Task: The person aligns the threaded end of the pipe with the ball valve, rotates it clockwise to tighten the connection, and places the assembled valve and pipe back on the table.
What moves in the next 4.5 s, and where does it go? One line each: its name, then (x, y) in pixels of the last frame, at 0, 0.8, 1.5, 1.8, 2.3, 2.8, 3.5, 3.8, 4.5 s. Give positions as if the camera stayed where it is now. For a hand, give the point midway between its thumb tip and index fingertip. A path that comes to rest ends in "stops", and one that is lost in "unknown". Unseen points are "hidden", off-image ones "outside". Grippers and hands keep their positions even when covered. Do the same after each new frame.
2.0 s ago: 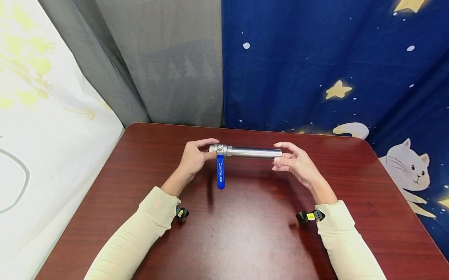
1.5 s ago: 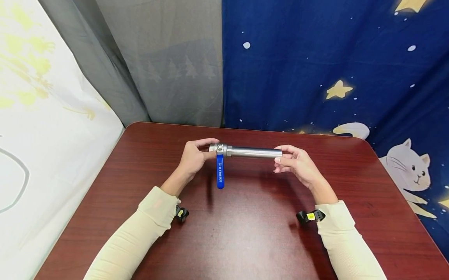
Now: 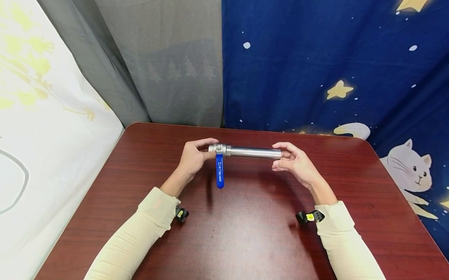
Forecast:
silver threaded pipe: (256, 152) (256, 153) (257, 153) (257, 153) (256, 153) (256, 155) (254, 155) (252, 157) (249, 160)
right hand: (270, 156) (269, 156) (272, 155) (271, 155) (269, 157) (267, 159) (266, 160) (264, 162) (259, 163)

